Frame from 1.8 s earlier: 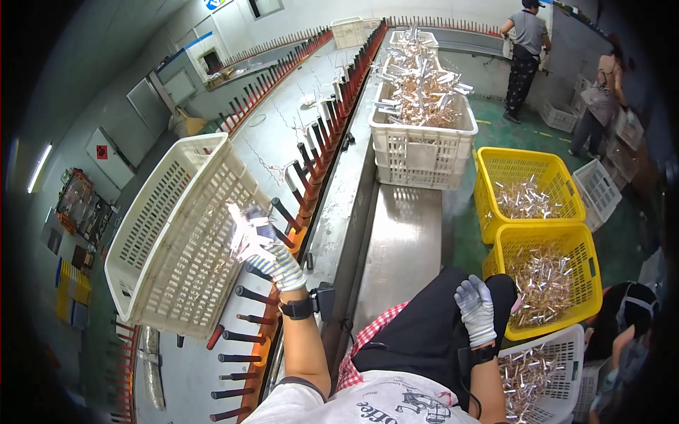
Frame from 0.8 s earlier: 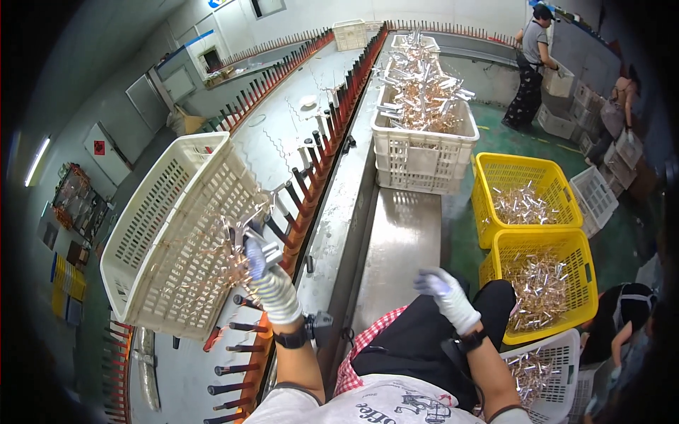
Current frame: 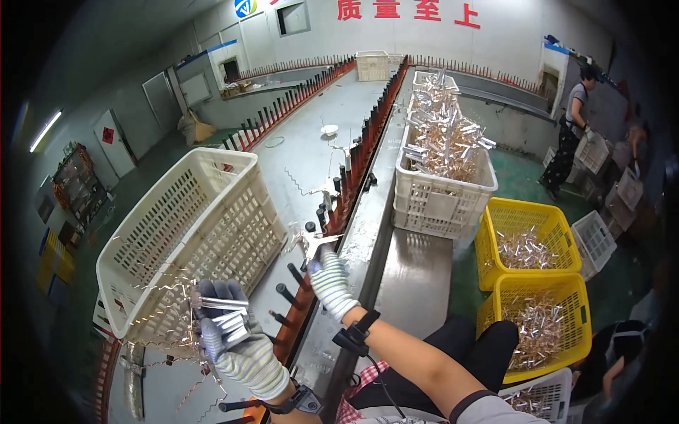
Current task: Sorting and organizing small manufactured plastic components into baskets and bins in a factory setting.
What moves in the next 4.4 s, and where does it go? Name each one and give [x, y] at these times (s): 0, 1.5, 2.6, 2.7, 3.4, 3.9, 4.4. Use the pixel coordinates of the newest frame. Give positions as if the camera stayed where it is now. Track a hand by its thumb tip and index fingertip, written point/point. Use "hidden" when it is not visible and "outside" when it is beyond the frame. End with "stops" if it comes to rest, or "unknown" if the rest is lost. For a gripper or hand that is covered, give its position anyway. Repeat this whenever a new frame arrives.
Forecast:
bunch of silver parts on copper wires: [202, 316] [251, 304] hidden hidden hidden hidden hidden
bunch of silver parts on copper wires: [313, 242] [360, 219] [570, 254] [568, 240] hidden hidden hidden
white basket full of silver parts: [443, 182] [443, 182] [451, 169] [449, 171] stops
left hand: [202, 326]/[202, 291] [259, 304]/[263, 279] [415, 148]/[422, 131] [415, 151]/[421, 135] [424, 164]/[420, 149] [425, 161]/[418, 153] [422, 166]/[419, 159]
right hand: [311, 258]/[310, 245] [369, 219]/[356, 205] [566, 257]/[566, 250] [561, 241]/[562, 232] [455, 156]/[455, 151] [501, 149]/[502, 145] [495, 148]/[493, 148]

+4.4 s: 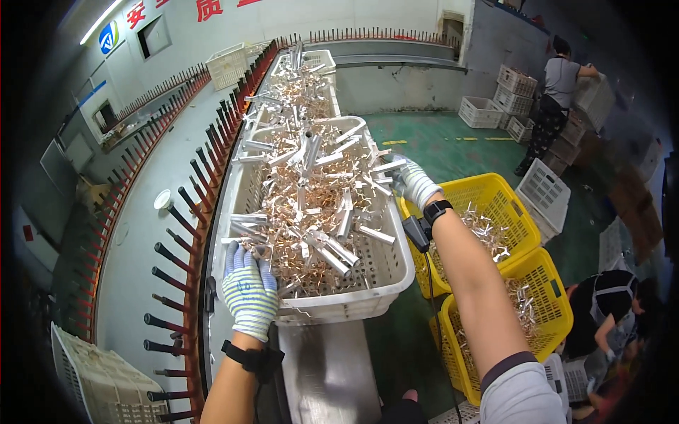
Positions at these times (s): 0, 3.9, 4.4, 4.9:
right hand: [394, 152]/[390, 152] [448, 418]/[461, 405] [443, 418]/[449, 413] [447, 415]/[449, 413]

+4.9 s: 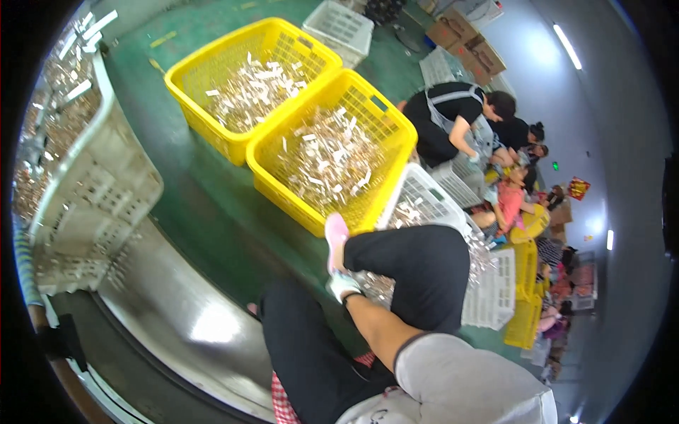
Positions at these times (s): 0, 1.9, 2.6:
right hand: [339, 277]/[340, 273] [366, 230]/[365, 230] [191, 27]/[188, 39]

